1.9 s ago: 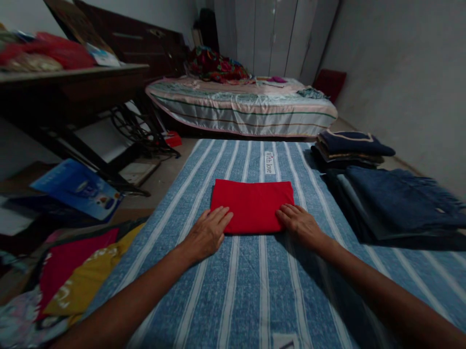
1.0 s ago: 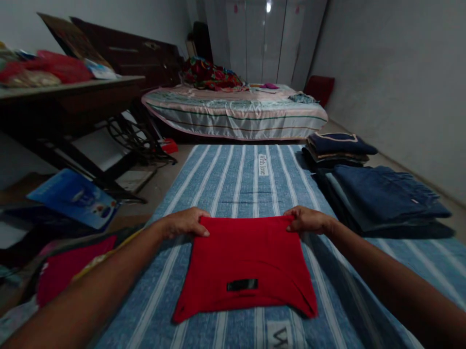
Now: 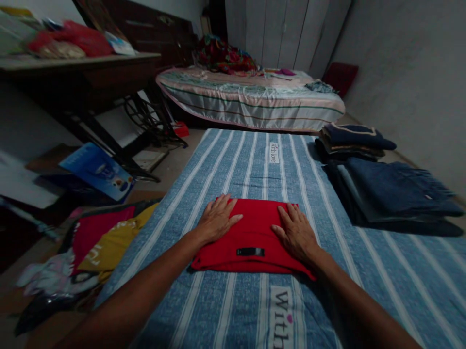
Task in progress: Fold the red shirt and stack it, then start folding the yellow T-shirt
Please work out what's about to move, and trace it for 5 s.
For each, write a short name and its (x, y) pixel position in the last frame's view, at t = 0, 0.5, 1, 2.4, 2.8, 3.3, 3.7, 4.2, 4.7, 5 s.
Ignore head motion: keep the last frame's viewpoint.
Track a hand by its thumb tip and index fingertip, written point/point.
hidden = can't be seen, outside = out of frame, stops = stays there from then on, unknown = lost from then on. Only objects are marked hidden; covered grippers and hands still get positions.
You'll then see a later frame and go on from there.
red shirt: (255, 236) (255, 236) (255, 236) (253, 240) (260, 248) (258, 224) (259, 207) (259, 248) (261, 242) (261, 242)
left hand: (240, 216)/(235, 201) (228, 214)/(220, 200) (240, 219)/(234, 204) (209, 247)/(195, 258) (215, 255)/(210, 262) (251, 251)/(251, 232) (259, 243)/(258, 238) (213, 205)/(210, 204) (246, 241)/(234, 219) (248, 242)/(236, 220)
right hand: (273, 226)/(279, 208) (286, 237)/(290, 220) (266, 232)/(272, 215) (270, 204)/(266, 195) (220, 243)/(210, 243) (231, 187)/(229, 189) (256, 156)/(257, 159) (295, 208)/(296, 210) (283, 216)/(283, 202) (273, 222)/(275, 207)

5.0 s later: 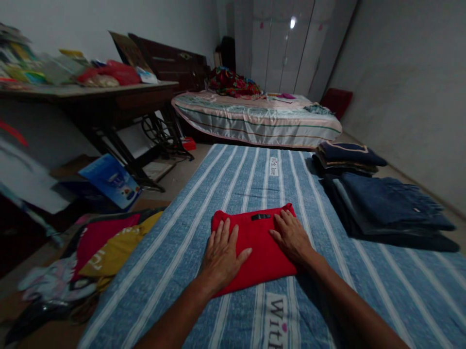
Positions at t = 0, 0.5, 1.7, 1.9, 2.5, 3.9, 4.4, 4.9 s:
red shirt: (258, 247) (258, 247) (250, 252) (249, 252) (246, 250) (251, 248) stops
left hand: (247, 249)/(237, 227) (264, 267)/(255, 240) (215, 220)/(221, 215) (216, 220)/(223, 215) (214, 218)/(221, 215) (217, 216)/(219, 214) (218, 213)/(217, 214) (218, 217)/(217, 217)
right hand: (271, 231)/(275, 216) (267, 251)/(268, 233) (225, 219)/(222, 218) (226, 221)/(223, 221) (219, 220)/(219, 221) stops

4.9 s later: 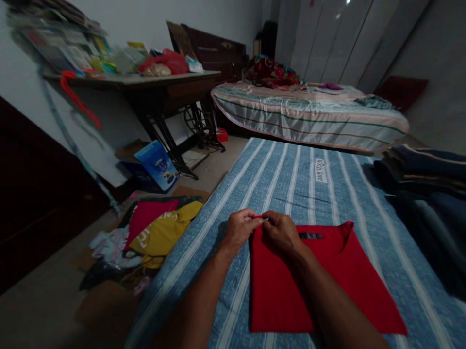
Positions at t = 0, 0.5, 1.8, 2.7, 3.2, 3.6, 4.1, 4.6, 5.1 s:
red shirt: (309, 277) (310, 279) (314, 279) (317, 282) (315, 278) (321, 285) (316, 282) (313, 277) (305, 264)
left hand: (262, 221)/(260, 221) (258, 223)/(258, 220) (255, 222)/(257, 216) (258, 222)/(259, 217) (256, 221)/(258, 215) (265, 219)/(262, 213) (283, 242)/(270, 219) (313, 222)/(310, 219) (338, 216)/(342, 213)
right hand: (263, 221)/(258, 221) (260, 219)/(257, 224) (260, 219)/(257, 223) (263, 220)/(259, 220) (262, 221)/(259, 219) (287, 246)/(279, 239) (345, 275)/(332, 268) (360, 238)/(352, 235) (347, 238)/(343, 237)

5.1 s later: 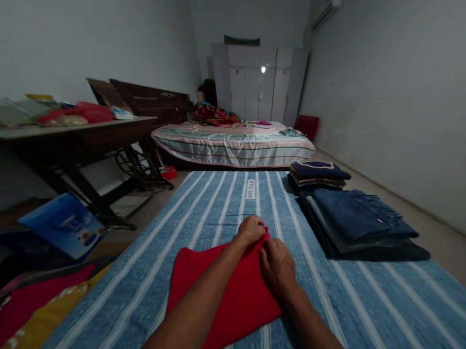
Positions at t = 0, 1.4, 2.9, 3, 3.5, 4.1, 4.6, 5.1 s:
red shirt: (227, 291) (230, 281) (232, 282) (232, 282) (232, 283) (232, 281) stops
left hand: (260, 231)/(265, 228) (262, 229)/(263, 220) (262, 230)/(266, 223) (262, 230)/(266, 221) stops
right hand: (265, 249)/(263, 250) (264, 235)/(263, 223) (265, 233)/(265, 223) (264, 233)/(264, 223) (265, 231)/(265, 224) (265, 231)/(268, 225) (264, 234)/(264, 225) (269, 229)/(268, 224)

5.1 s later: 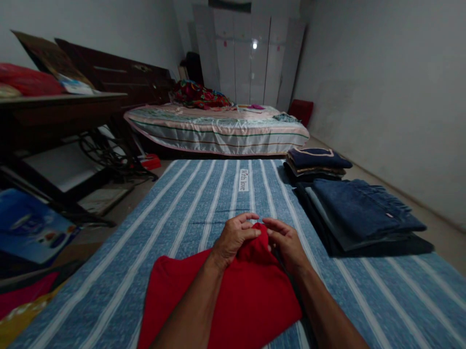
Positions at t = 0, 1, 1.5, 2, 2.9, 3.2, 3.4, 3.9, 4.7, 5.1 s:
red shirt: (224, 299) (226, 300) (225, 299) (225, 299) (225, 303) (224, 305) (225, 304) (226, 305) stops
left hand: (260, 233)/(259, 220) (264, 247)/(260, 241) (264, 243)/(262, 240) (263, 242)/(260, 233) (259, 235)/(258, 217) (261, 233)/(257, 214) (260, 232)/(257, 214) (258, 227)/(256, 217) (253, 235)/(257, 232) (245, 233)/(250, 232)
right hand: (266, 231)/(264, 223) (264, 236)/(268, 233) (267, 232)/(267, 230) (265, 232)/(267, 225) (258, 234)/(258, 231) (261, 235)/(261, 231) (262, 234)/(262, 231) (264, 236)/(263, 232) (257, 246)/(253, 238) (266, 242)/(259, 236)

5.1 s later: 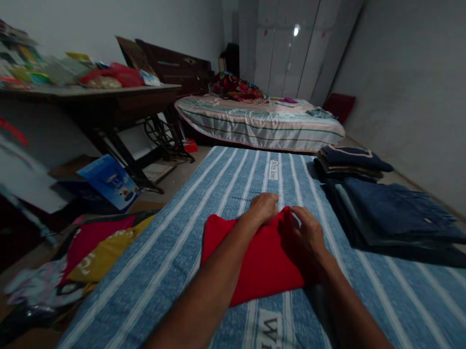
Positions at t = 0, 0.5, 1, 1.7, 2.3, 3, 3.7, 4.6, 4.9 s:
left hand: (274, 208)/(278, 208) (278, 227)/(287, 223) (277, 227)/(286, 224) (279, 227)/(287, 225) (280, 226)/(287, 226) (272, 213)/(278, 208) (265, 253)/(271, 250) (219, 229)/(225, 221) (213, 224)/(214, 214)
right hand: (293, 217)/(286, 212) (282, 232)/(276, 221) (281, 233)/(278, 215) (288, 210)/(287, 207) (282, 210)/(286, 212) (294, 207)/(294, 210) (289, 215)/(284, 214) stops

